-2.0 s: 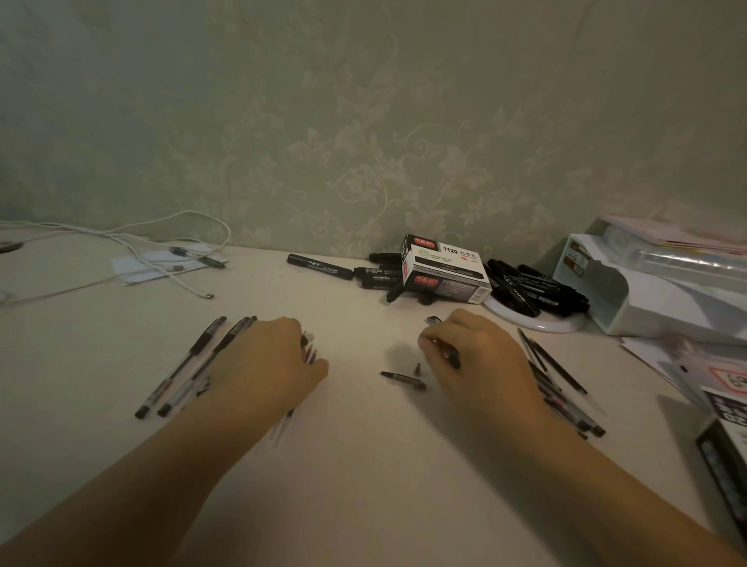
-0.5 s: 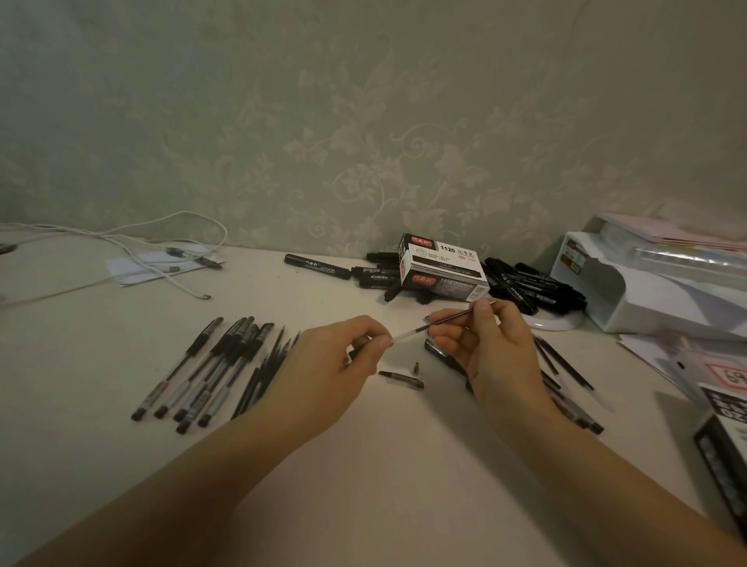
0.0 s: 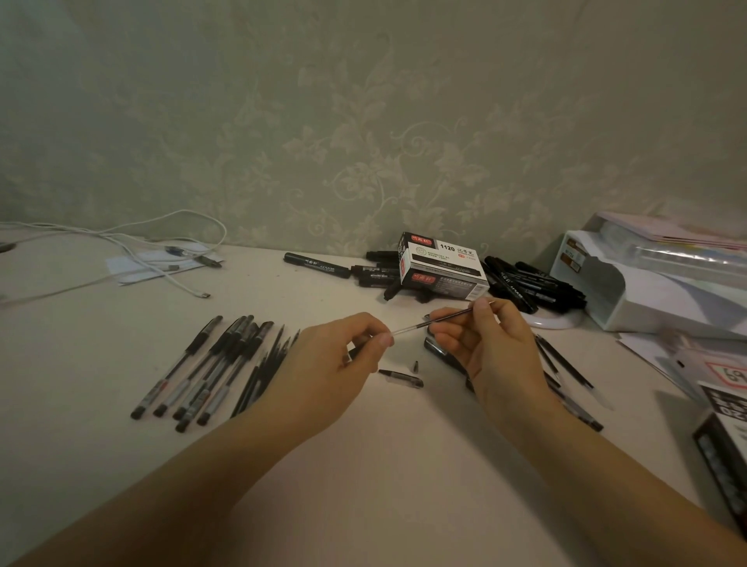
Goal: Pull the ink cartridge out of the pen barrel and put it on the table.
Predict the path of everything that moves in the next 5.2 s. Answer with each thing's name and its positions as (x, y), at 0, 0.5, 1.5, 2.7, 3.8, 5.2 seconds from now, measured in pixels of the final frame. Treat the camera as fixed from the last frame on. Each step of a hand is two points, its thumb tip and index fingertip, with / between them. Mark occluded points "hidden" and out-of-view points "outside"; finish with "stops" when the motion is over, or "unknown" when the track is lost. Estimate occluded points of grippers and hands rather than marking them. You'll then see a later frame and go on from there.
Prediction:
clear gel pen with black grip: (362, 347) (359, 350) (348, 358) (369, 356) stops
thin black ink cartridge: (432, 323) (392, 336) hidden hidden hidden hidden
small metal pen tip cone: (416, 367) (416, 367) hidden (402, 352) (401, 356) hidden
clear pen cap with black clip: (402, 378) (402, 378) (402, 378) (402, 378) hidden (396, 361)
left hand: (386, 335)/(395, 342) (389, 338)/(398, 334) (376, 345)/(386, 346) (397, 358)/(401, 349) (396, 359)/(403, 355) (385, 361)/(382, 355)
right hand: (479, 297)/(463, 302) (400, 332)/(390, 330) (407, 363)/(407, 360) (405, 340)/(404, 366) (404, 344)/(404, 369) (396, 363)/(390, 356)

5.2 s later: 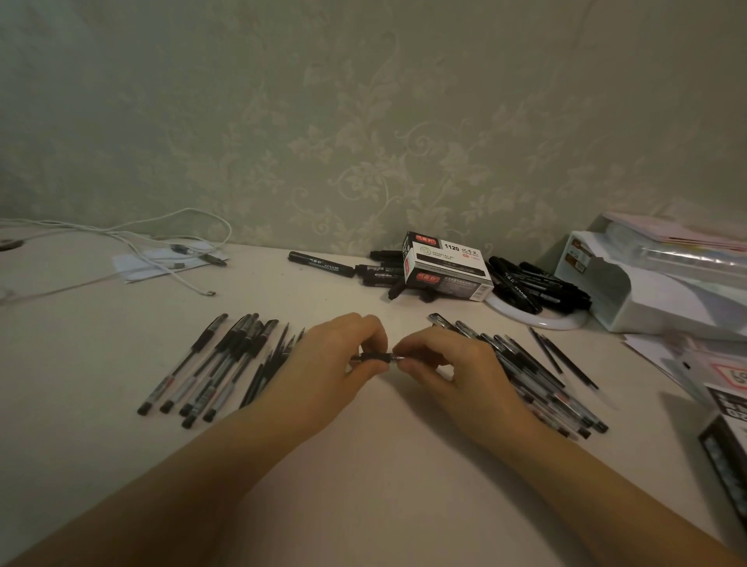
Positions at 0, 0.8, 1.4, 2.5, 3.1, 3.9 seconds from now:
clear gel pen with black grip: (369, 357) (368, 348) (227, 327) hidden hidden hidden
clear gel pen with black grip: hidden hidden hidden hidden (431, 319) (393, 336)
clear pen cap with black clip: hidden hidden hidden hidden (406, 304) (416, 331)
left hand: (390, 360)/(387, 354) (389, 346)/(384, 340) (230, 319)/(218, 326) (383, 362)/(380, 364) (394, 354)/(392, 353) (400, 340)/(407, 340)
right hand: (401, 362)/(394, 355) (396, 351)/(387, 335) (403, 352)/(395, 326) (437, 345)/(451, 339) (417, 319)/(423, 305) (401, 339)/(398, 328)

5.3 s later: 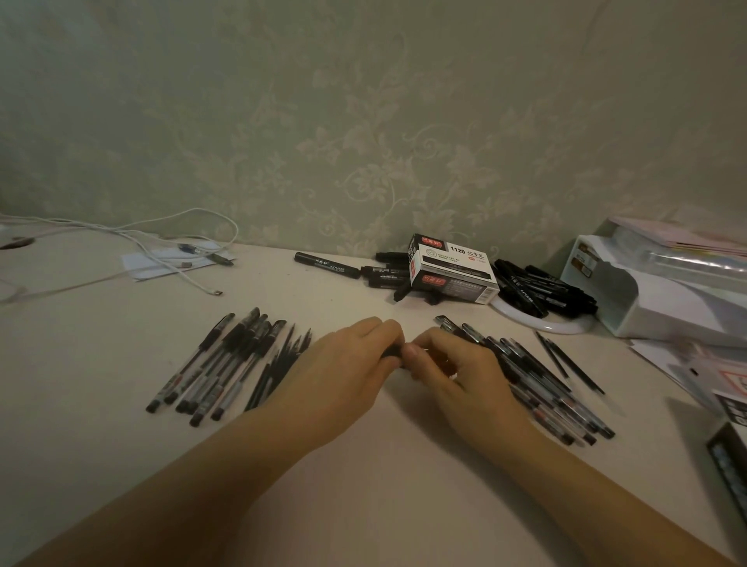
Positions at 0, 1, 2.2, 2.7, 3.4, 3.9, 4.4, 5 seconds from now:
clear gel pen with black grip: (392, 350) (394, 349) (388, 351) (387, 348) (389, 341) (379, 346) (356, 335) (303, 337)
small metal pen tip cone: hidden (409, 348) (412, 344) (411, 359) (409, 380) stops
thin ink cartridge: hidden hidden hidden (405, 340) (413, 327) (501, 293) (509, 337) hidden
left hand: (403, 351)/(405, 351) (407, 354)/(398, 356) (405, 352)/(409, 338) (393, 343)/(407, 338) (399, 335)/(428, 311) (392, 338)/(402, 302) (365, 323)/(370, 314) (313, 351)/(293, 352)
right hand: (410, 346)/(399, 362) (407, 349)/(396, 350) (412, 350)/(407, 340) (414, 370)/(397, 366) (412, 337)/(395, 332) (515, 282)/(507, 283) (518, 336)/(517, 340) (419, 348)/(413, 348)

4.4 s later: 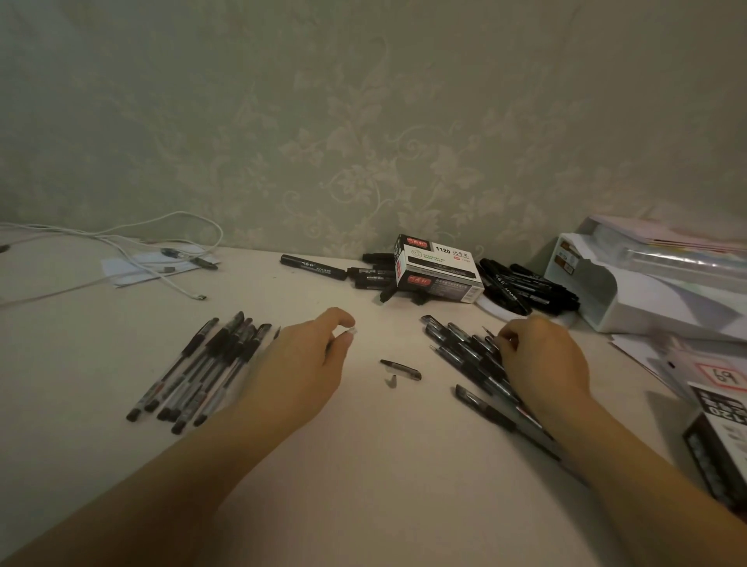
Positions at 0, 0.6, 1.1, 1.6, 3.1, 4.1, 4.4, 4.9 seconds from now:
clear gel pen with black grip: (341, 337) (289, 340) (326, 317) (351, 350) (350, 349) (359, 363) (367, 356) (370, 352)
small metal pen tip cone: (392, 380) (392, 380) (392, 380) (392, 380) hidden (389, 355) (390, 353) (397, 347)
thin black ink cartridge: hidden (283, 390) (339, 344) (442, 321) (382, 333) hidden hidden hidden
left hand: (349, 325)/(355, 315) (299, 354)/(278, 355) (346, 321)/(336, 335) (374, 336)/(381, 342) (374, 338)/(388, 332) (386, 358)/(388, 352) (380, 352)/(390, 358) (385, 350)/(395, 354)
right hand: (502, 334)/(501, 338) (404, 349)/(398, 348) (389, 339)/(384, 331) (464, 301)/(448, 312) (379, 386)/(381, 374) (391, 359)/(390, 347) (395, 358)/(390, 352) (399, 344)/(398, 350)

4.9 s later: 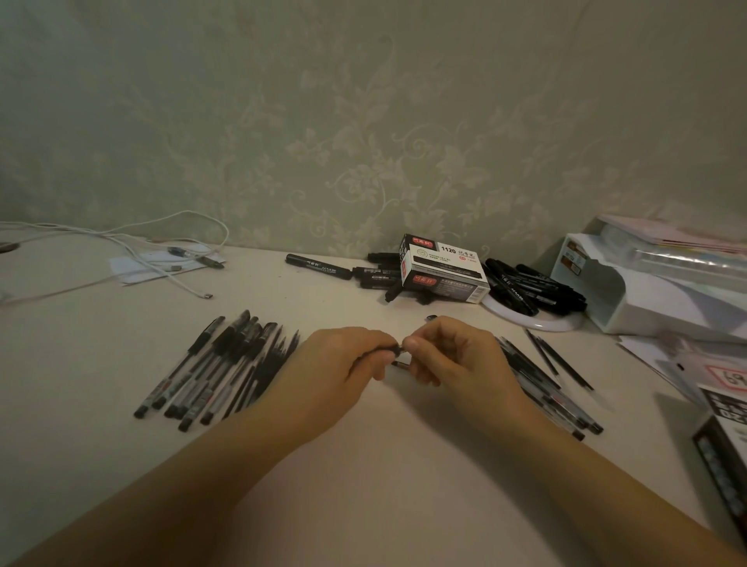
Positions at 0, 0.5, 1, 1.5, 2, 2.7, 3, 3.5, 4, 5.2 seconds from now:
clear gel pen with black grip: (376, 351) (373, 359) (370, 350) (369, 357) (356, 338) (362, 360) (364, 359) (369, 353) (239, 310) hidden
clear pen cap with black clip: (402, 365) (402, 365) (402, 365) (402, 365) (402, 365) (401, 357) (396, 359) (396, 350) (245, 300) hidden
small metal pen tip cone: (403, 346) (402, 360) (405, 345) (395, 337) (386, 330) hidden hidden hidden hidden hidden
left hand: (391, 349)/(401, 354) (391, 362)/(402, 365) (390, 348)/(397, 356) (396, 359)/(404, 364) (372, 335)/(378, 331) (382, 360)/(379, 344) (387, 363)/(382, 340) (387, 352)/(384, 332) (235, 310)/(228, 314) (417, 348)/(417, 374)
right hand: (405, 343)/(403, 349) (402, 350)/(399, 358) (397, 351)/(398, 355) (400, 348)/(401, 369) (399, 358)/(396, 345) (396, 361)/(390, 354) (397, 366)/(390, 356) (395, 356)/(388, 340) (415, 350)/(408, 330) (415, 320)/(413, 327)

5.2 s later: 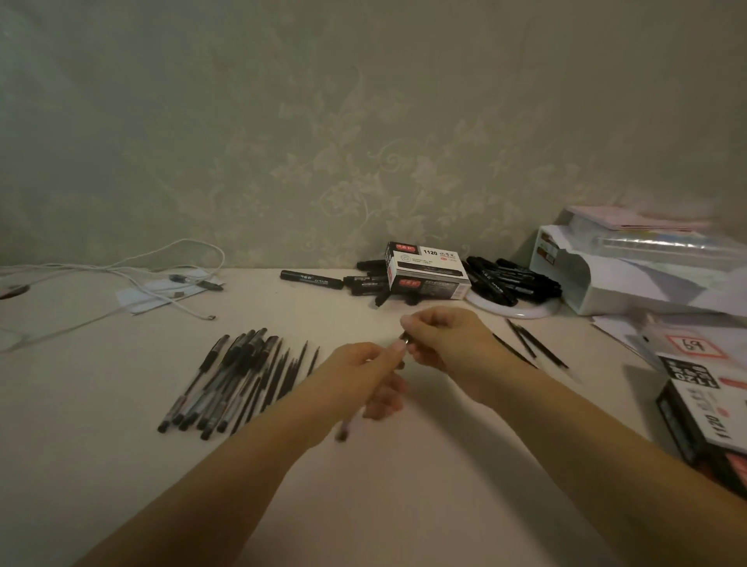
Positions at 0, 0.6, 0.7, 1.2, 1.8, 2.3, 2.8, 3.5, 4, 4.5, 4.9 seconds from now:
clear gel pen with black grip: (373, 387) (381, 353) (383, 352) (378, 353) (338, 341) (382, 355) (373, 354) (375, 349) (373, 350) (383, 341) (371, 344)
clear pen cap with black clip: (406, 336) (403, 342) (404, 341) (407, 332) (395, 361) (399, 362) stops
small metal pen tip cone: hidden hidden hidden (396, 344) (348, 332) (392, 350) (395, 340) (414, 325) (390, 362) (394, 365) (397, 368)
thin ink cartridge: hidden hidden hidden hidden hidden hidden hidden (390, 342) (388, 344) (400, 326) (461, 296)
left hand: (403, 346)/(406, 369) (391, 348)/(382, 364) (391, 347)/(381, 363) (414, 363)/(370, 377) (335, 351)/(331, 347) (395, 353)/(390, 354) (390, 354)/(383, 350) (382, 346)/(391, 339) (380, 346)/(394, 334) (382, 343)/(401, 309) (378, 343)/(390, 317)
right hand: (400, 321)/(399, 327) (391, 342)/(386, 354) (392, 342)/(387, 354) (411, 329)/(406, 328) (400, 360)/(398, 360) (390, 341)/(387, 357) (396, 333)/(394, 330) (413, 328)/(410, 326) (390, 366)/(384, 357) (393, 332)/(381, 326) (476, 286)/(468, 285)

